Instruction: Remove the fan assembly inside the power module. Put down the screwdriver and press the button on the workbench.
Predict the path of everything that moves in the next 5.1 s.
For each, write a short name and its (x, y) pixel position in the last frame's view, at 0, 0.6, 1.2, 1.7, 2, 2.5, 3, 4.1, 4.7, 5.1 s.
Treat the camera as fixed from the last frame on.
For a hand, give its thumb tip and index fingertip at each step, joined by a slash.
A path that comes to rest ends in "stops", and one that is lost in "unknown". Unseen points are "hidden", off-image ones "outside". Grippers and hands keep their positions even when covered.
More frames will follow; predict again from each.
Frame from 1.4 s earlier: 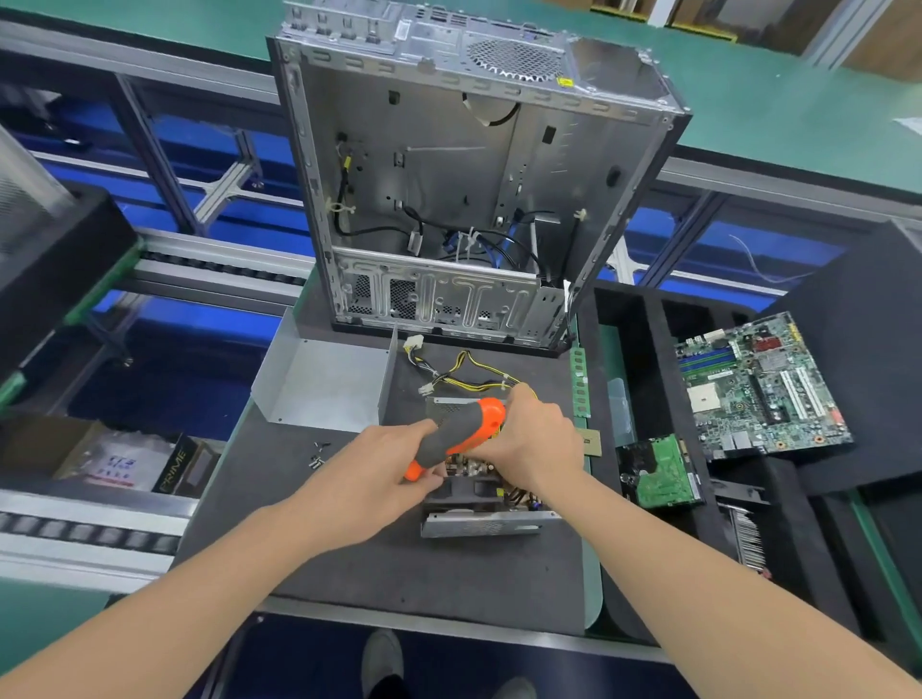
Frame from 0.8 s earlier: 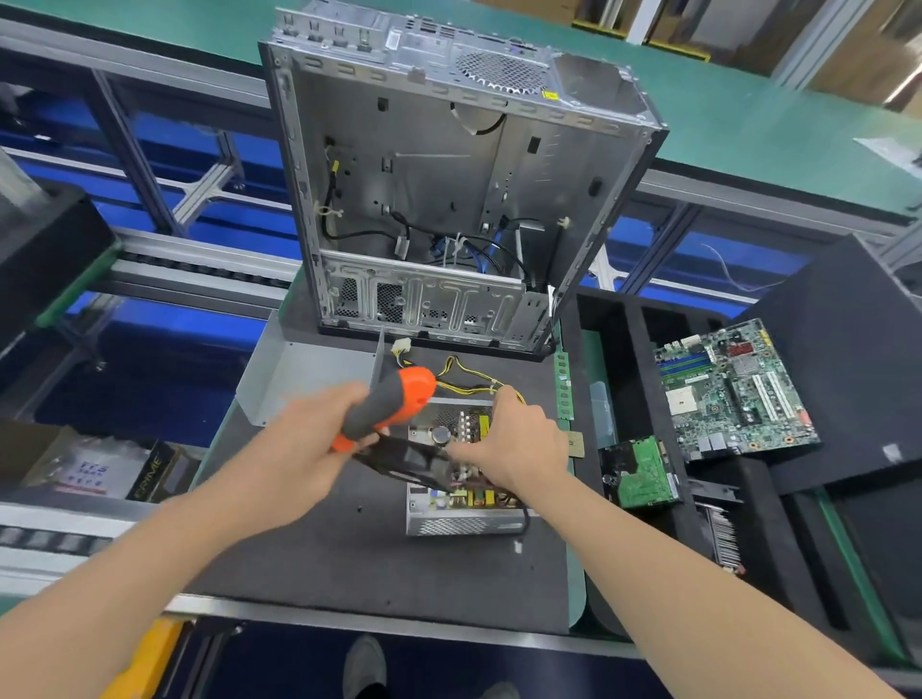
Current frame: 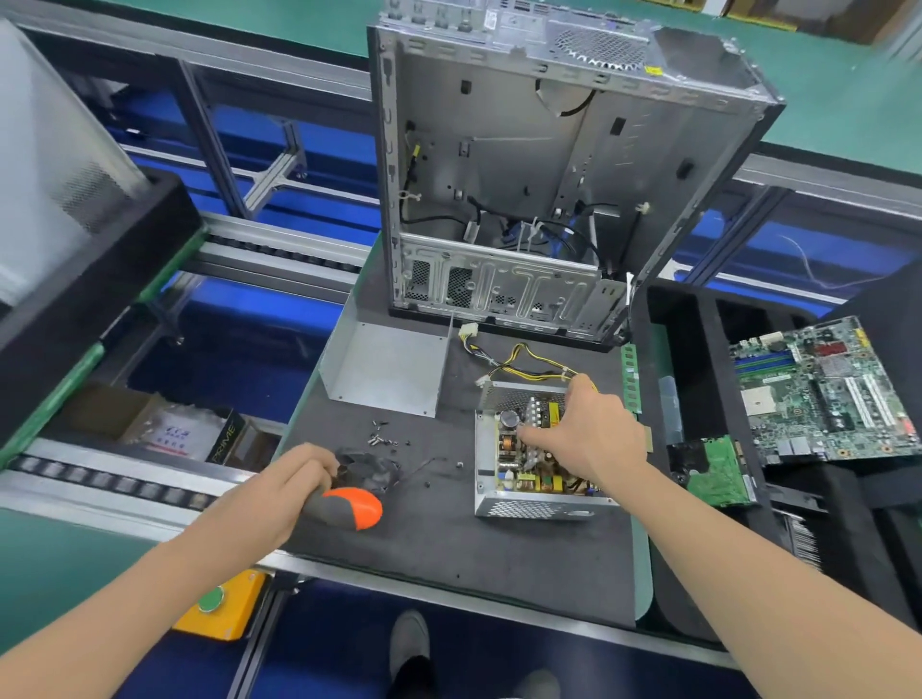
orange and gray screwdriver: (337, 507) (345, 423) (408, 348) (423, 385) (406, 463) (393, 474) (356, 462) stops
black cooling fan: (366, 473) (373, 383) (404, 359) (398, 354) stops
power supply circuit board with yellow wires: (536, 453) (536, 453) (536, 453) (536, 453) (536, 453) (536, 453) (537, 448) (641, 414) (530, 393) (540, 405)
perforated metal power supply housing: (536, 478) (536, 478) (536, 478) (536, 478) (536, 478) (536, 478) (536, 478) (535, 488) (529, 510) (530, 511)
left hand: (306, 497)/(327, 490) (309, 408)/(325, 409) (366, 369)/(384, 357) (415, 399)/(396, 401) (389, 463)/(398, 439) (385, 478)/(384, 458) (489, 496)/(478, 415) (516, 540)/(544, 429) (511, 563)/(526, 456) (517, 573)/(525, 460)
right hand: (515, 423)/(572, 405) (514, 422)/(574, 405) (518, 424)/(578, 405) (522, 424)/(582, 408) (521, 426)/(581, 411) (521, 427)/(580, 409) (520, 424)/(581, 407) (633, 387)/(685, 371) (515, 363)/(561, 350) (518, 375)/(572, 360)

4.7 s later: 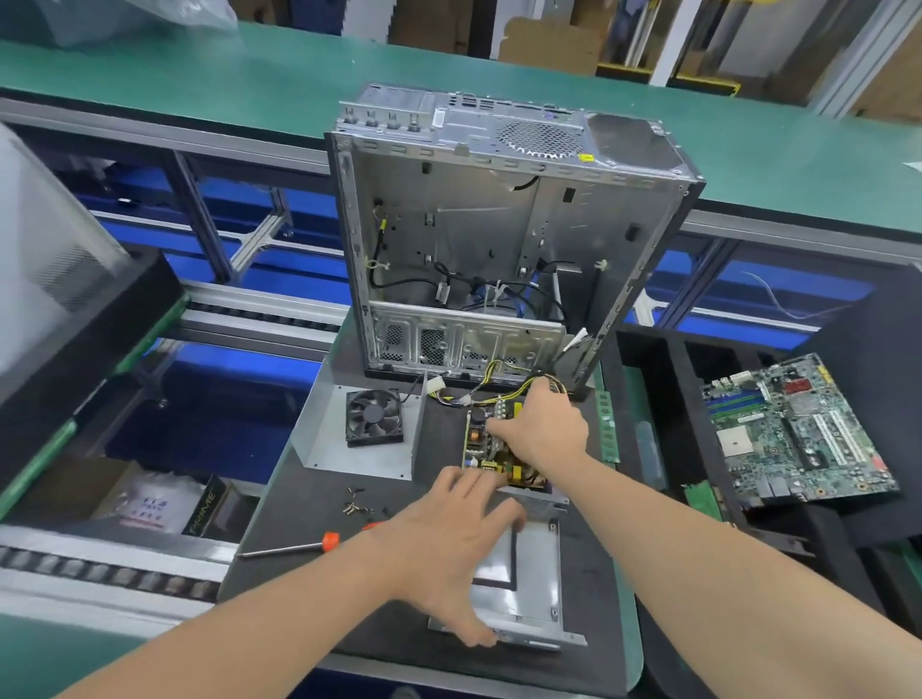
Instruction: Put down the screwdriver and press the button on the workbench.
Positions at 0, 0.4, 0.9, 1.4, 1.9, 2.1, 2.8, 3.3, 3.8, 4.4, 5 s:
orange and gray screwdriver: (331, 542) (331, 542) (331, 542) (331, 542) (373, 554) (335, 560) (34, 656) outside outside outside outside
perforated metal power supply housing: (507, 576) (509, 578) (499, 581) (489, 576) stops
left hand: (488, 639)/(500, 520) (494, 651)/(500, 524) (531, 550)/(507, 502) (499, 444)/(503, 447) (335, 532)/(351, 524) (324, 566)/(324, 536) (56, 607)/outside outside outside outside/(143, 678) outside/(149, 674)
right hand: (488, 421)/(532, 405) (491, 432)/(545, 413) (568, 356)/(572, 380) (572, 373)/(585, 392) (423, 478)/(415, 480) (377, 543)/(364, 531) (84, 670)/(107, 646) outside outside outside/(216, 682) (162, 697)/outside

